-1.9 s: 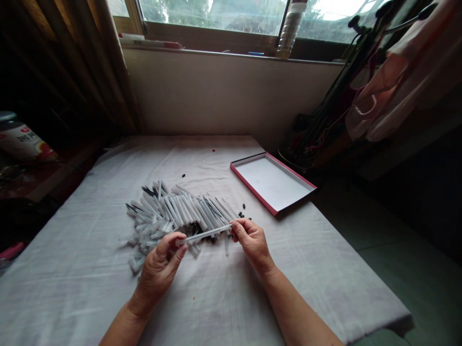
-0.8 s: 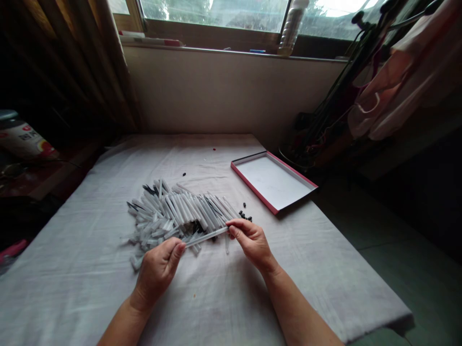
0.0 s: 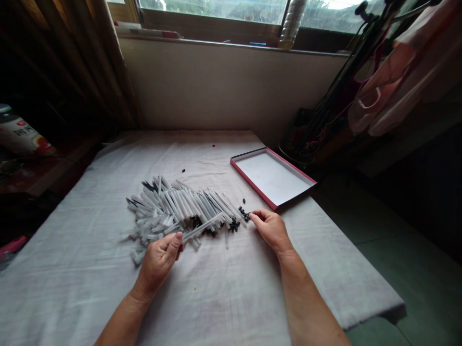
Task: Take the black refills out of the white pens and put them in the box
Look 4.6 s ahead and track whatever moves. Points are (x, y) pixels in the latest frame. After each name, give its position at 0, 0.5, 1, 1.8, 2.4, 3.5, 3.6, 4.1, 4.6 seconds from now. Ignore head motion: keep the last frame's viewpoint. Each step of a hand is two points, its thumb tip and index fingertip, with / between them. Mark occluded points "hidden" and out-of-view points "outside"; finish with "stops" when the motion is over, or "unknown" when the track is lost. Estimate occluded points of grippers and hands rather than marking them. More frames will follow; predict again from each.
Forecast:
shallow red box with white inside: (273, 178) (273, 178) (273, 178) (273, 178) (273, 178) (269, 184) (269, 187) (266, 194) (266, 194)
translucent white pen barrel: (200, 229) (202, 232) (175, 217) (205, 235) (229, 195) hidden hidden hidden hidden
thin black refill: hidden (231, 217) (247, 197) hidden hidden hidden hidden hidden hidden
left hand: (182, 235)/(178, 256) (184, 238)/(180, 258) (160, 230)/(160, 243) (187, 240)/(185, 240) (147, 221)/(151, 237) (182, 238)/(181, 225) (184, 242)/(180, 224) (168, 250)/(152, 224) (187, 235)/(175, 210)
right hand: (249, 214)/(248, 218) (240, 216)/(237, 216) (265, 202)/(265, 203) (228, 227)/(222, 243) (246, 204)/(242, 207) (261, 214)/(257, 207) (261, 219)/(256, 212) (238, 232)/(239, 214) (208, 219)/(209, 203)

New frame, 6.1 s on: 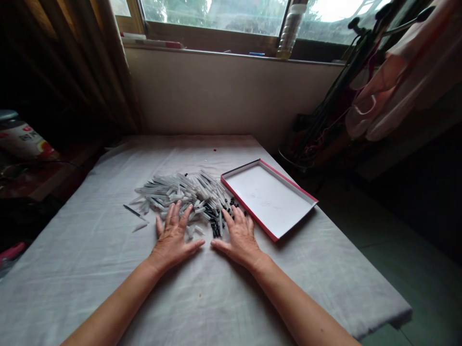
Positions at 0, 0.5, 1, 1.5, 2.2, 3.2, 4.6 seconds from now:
pile of white pen parts: (184, 196) (180, 186) stops
translucent white pen barrel: hidden hidden hidden (176, 220) (167, 234) (187, 222) (192, 224)
left hand: (199, 234)/(191, 205) (199, 204)/(192, 186) (190, 224)/(188, 206) (188, 223)/(191, 216) (164, 211)/(171, 215) (190, 226)/(192, 216) (192, 229)/(193, 224)
right hand: (213, 241)/(222, 210) (198, 201)/(203, 182) (216, 208)/(217, 199) (226, 201)/(225, 198) (211, 207)/(209, 209) (236, 187)/(237, 188) (205, 227)/(198, 218)

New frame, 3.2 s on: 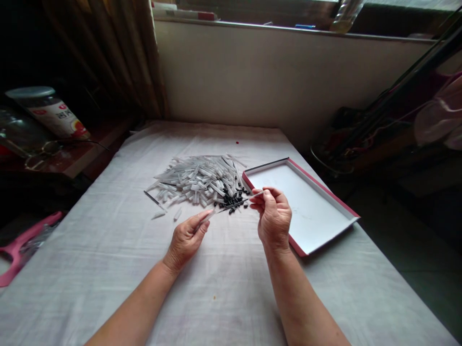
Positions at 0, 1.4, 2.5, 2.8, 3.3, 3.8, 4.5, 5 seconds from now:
translucent white pen barrel: (205, 218) (210, 222) (211, 222) (212, 222) (214, 223) stops
left hand: (208, 224)/(210, 212) (210, 227)/(211, 221) (211, 225)/(212, 220) (211, 226)/(213, 220) (211, 227)/(213, 222) stops
right hand: (266, 190)/(264, 190) (224, 227)/(216, 216) (232, 213)/(228, 213) (231, 216)/(228, 215) (226, 222)/(221, 219) (227, 222)/(221, 221) (226, 221)/(224, 230) (229, 221)/(225, 226)

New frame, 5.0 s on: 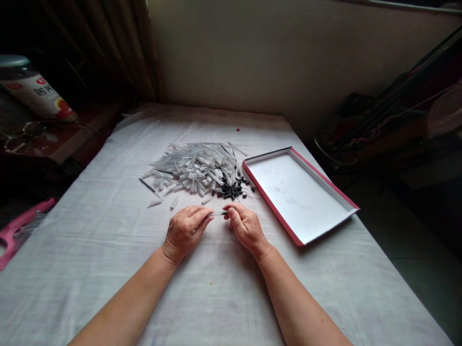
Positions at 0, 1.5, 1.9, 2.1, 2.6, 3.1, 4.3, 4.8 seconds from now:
translucent white pen barrel: (212, 214) (213, 215) (213, 215) (215, 211) (218, 207) (229, 202) (224, 216) (223, 218)
small black end plug: (224, 212) (223, 213) (223, 213) (231, 208) (236, 205) hidden hidden hidden
left hand: (211, 217)/(213, 213) (211, 218)/(213, 213) (211, 217)/(213, 213) (209, 217)/(210, 207) (205, 213)/(204, 211) (202, 203)/(202, 198) (213, 217)/(217, 214) (213, 218)/(216, 216)
right hand: (227, 210)/(223, 215) (225, 216)/(222, 214) (225, 215)/(222, 213) (235, 208)/(231, 206) (240, 202)/(238, 199) (240, 206)/(237, 206) (233, 221)/(228, 220) (230, 221)/(225, 224)

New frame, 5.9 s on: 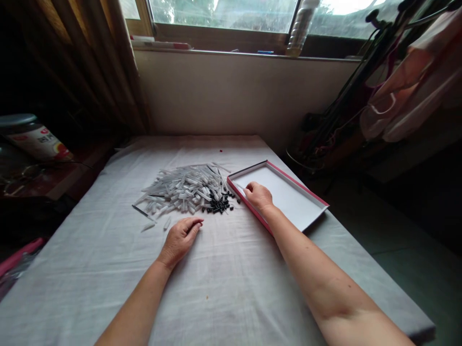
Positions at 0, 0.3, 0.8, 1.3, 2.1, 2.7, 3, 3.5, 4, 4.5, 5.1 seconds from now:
pile of white pen parts: (187, 188) (187, 188) (180, 189) (172, 193) (173, 198) (188, 203) (186, 203) (188, 197) stops
left hand: (198, 226)/(202, 223) (195, 222)/(199, 220) (170, 212)/(160, 200) (154, 208)/(142, 198) (172, 210)/(161, 195) (183, 195)/(174, 183) (186, 219)/(179, 195) (203, 239)/(205, 222) (196, 233)/(196, 230) (180, 248)/(183, 239) (185, 246)/(184, 242)
right hand: (245, 190)/(245, 191) (236, 185)/(235, 185) (189, 178)/(200, 170) (163, 206)/(175, 190) (194, 202)/(191, 193) (211, 199)/(205, 190) (209, 192)/(206, 186) (228, 210)/(221, 205) (245, 219)/(236, 214) (238, 225)/(234, 219) (233, 230)/(229, 229)

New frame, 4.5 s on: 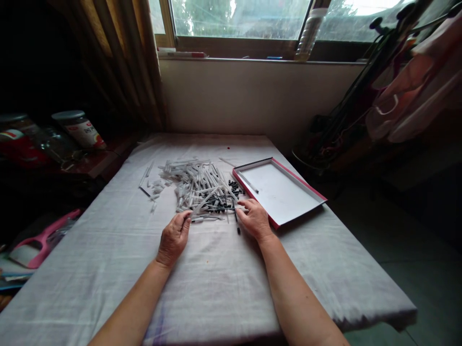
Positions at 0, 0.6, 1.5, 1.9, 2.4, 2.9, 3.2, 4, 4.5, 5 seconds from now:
translucent white pen barrel: (193, 210) (191, 206) (198, 208) (212, 198) (208, 213) (211, 217) (209, 214) (200, 205) (206, 216) (213, 216)
thin black refill: hidden (227, 211) (235, 206) (246, 199) (248, 200) (241, 203) (230, 199) hidden hidden hidden
small black end plug: hidden hidden hidden hidden hidden hidden hidden (235, 207) (228, 209) (226, 212)
left hand: (188, 220)/(191, 214) (192, 217)/(192, 216) (201, 209)/(197, 208) (192, 207)/(192, 199) (203, 218)/(206, 215) (206, 220)/(209, 218) (206, 217)/(209, 216) (198, 210)/(198, 208) (205, 218)/(208, 215) (208, 221)/(212, 216)
right hand: (238, 208)/(235, 204) (234, 213)/(231, 212) (218, 208)/(218, 209) (228, 203)/(229, 203) (231, 203)/(229, 204) (223, 210)/(222, 210) (219, 215)/(216, 205) (235, 208)/(233, 207) (229, 210)/(227, 208) (226, 216)/(222, 212)

